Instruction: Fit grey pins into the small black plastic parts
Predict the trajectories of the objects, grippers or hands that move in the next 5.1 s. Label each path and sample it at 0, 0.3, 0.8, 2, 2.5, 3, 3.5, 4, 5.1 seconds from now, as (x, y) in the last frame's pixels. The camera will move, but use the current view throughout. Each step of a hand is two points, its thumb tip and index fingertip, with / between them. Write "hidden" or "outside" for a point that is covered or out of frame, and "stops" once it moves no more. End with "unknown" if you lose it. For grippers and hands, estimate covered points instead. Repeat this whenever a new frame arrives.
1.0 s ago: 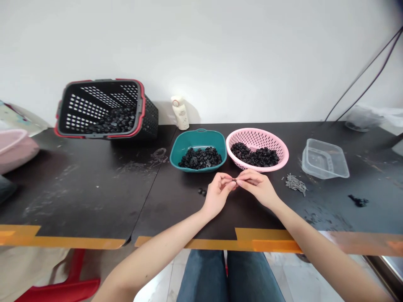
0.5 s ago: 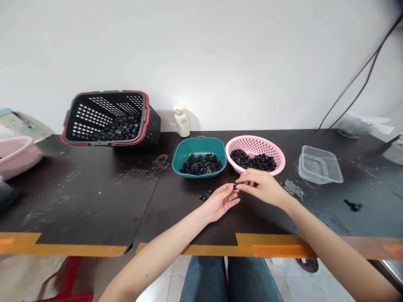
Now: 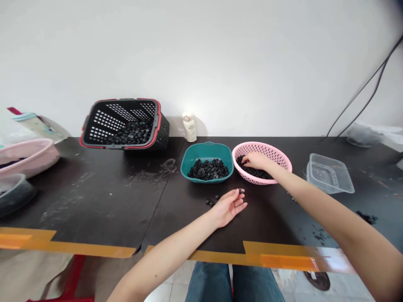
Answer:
small black plastic cap: hidden (247, 158) (240, 189) (242, 185) (241, 187) (240, 187) hidden hidden hidden
left hand: (238, 191)/(242, 190) (239, 190)/(242, 192) (233, 184)/(237, 189) (239, 192)/(239, 186) (240, 193)/(239, 188) (240, 193)/(239, 189) (243, 195)/(238, 182) (242, 193)/(240, 184) (240, 193)/(236, 196)
right hand: (243, 165)/(239, 164) (247, 163)/(247, 163) (243, 194)/(238, 188) (245, 187)/(246, 184) (244, 188)/(246, 185) (243, 190)/(246, 186) (245, 189)/(245, 185) (245, 190)/(247, 185) (245, 188)/(242, 186)

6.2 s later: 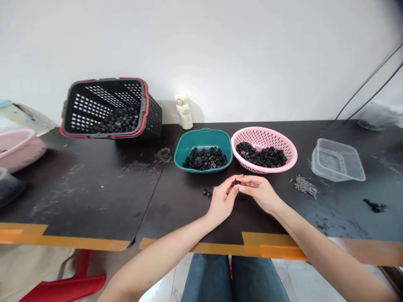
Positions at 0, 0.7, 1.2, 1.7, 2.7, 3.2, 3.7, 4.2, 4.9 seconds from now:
small black plastic part: (237, 182) (234, 183) (237, 181) (237, 184) (241, 185) (223, 193) hidden hidden hidden
left hand: (240, 187)/(243, 177) (237, 186)/(242, 180) (238, 186)/(240, 179) (241, 189)/(240, 190) (221, 166)/(216, 168) (205, 162)/(200, 160) (234, 163)/(232, 158) (257, 189)/(250, 196) (243, 180)/(246, 182)
right hand: (240, 190)/(239, 179) (237, 188)/(237, 182) (243, 183)/(240, 178) (242, 182)/(239, 180) (237, 190)/(234, 184) (227, 196)/(218, 188) (286, 180)/(281, 176) (295, 180)/(293, 180) (249, 180)/(248, 175)

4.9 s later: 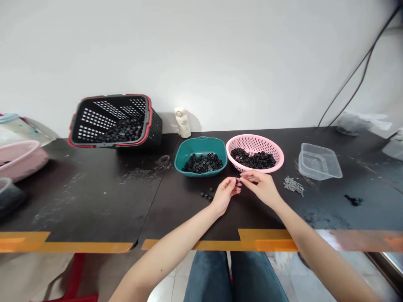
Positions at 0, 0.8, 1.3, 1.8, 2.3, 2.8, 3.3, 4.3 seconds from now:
small black plastic part: (237, 181) (244, 187) (238, 179) (238, 182) (234, 182) (233, 181) (237, 180) (238, 181)
grey pin: (240, 178) (246, 184) (239, 179) (239, 181) (235, 182) hidden hidden hidden
small black plastic cap: hidden hidden hidden hidden (243, 156) (238, 179) stops
left hand: (236, 180)/(240, 182) (245, 184)/(243, 186) (236, 178)/(239, 182) (235, 178)/(240, 184) (230, 181)/(235, 185) (235, 185)/(233, 180) (238, 185)/(237, 180) (241, 186)/(235, 186)
right hand: (242, 180)/(241, 175) (248, 186)/(248, 185) (249, 160)/(247, 155) (239, 158)/(237, 159) (245, 159)/(239, 153) (243, 180)/(238, 175) (243, 180)/(239, 177) (242, 181)/(239, 178)

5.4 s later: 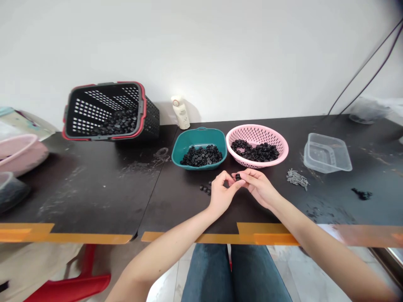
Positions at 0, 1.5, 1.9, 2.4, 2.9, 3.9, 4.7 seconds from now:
left hand: (243, 181)/(232, 187) (240, 181)/(236, 190) (240, 181)/(242, 192) (243, 182)/(243, 193) (242, 182)/(240, 192) (240, 185)/(245, 177) (239, 186)/(243, 178)
right hand: (242, 175)/(241, 177) (242, 174)/(242, 178) (243, 173)/(245, 180) (244, 173)/(245, 179) (244, 173)/(245, 178) (242, 181)/(240, 180) (240, 184)/(241, 181)

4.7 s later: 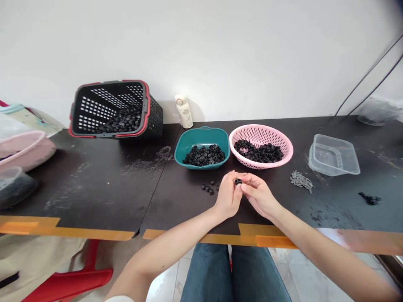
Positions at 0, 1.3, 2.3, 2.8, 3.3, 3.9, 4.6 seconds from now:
small black plastic part: (238, 181) (244, 183) (241, 178) hidden hidden (237, 182) (224, 191)
left hand: (241, 187)/(245, 179) (247, 189)/(247, 180) (243, 183)/(243, 182) (240, 180)/(242, 182) (241, 180)/(240, 185) (209, 150)/(206, 152) (205, 147)/(202, 142)
right hand: (242, 185)/(243, 182) (246, 180)/(249, 190) (247, 172)/(237, 175) (245, 175)/(238, 173) (242, 184)/(237, 178) (234, 186)/(231, 179) (227, 195)/(222, 189)

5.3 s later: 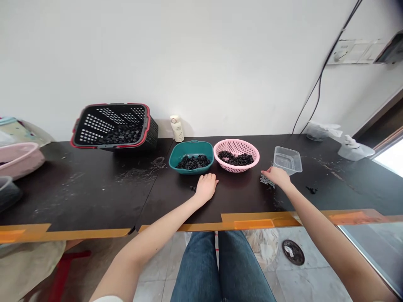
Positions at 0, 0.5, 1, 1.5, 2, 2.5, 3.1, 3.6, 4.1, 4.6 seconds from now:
cluster of assembled black plastic parts: (195, 188) (188, 190) (182, 191) stops
small black plastic cap: hidden hidden hidden hidden hidden hidden hidden hidden (222, 159) (218, 168)
left hand: (217, 181)/(214, 181) (197, 183)/(194, 184) (219, 174)/(220, 183) (219, 176)/(220, 176) (219, 179)/(221, 176) (220, 178)/(221, 176) (219, 178)/(220, 176) (218, 176)/(220, 175) (215, 173)/(217, 171) (212, 175)/(212, 170)
right hand: (263, 172)/(267, 174) (264, 171)/(267, 174) (224, 171)/(224, 172) (224, 173)/(223, 174) (224, 173)/(223, 174) (223, 175)/(222, 176) (223, 176)/(221, 176) (227, 156)/(223, 155) (225, 161)/(221, 161) (221, 167)/(219, 165)

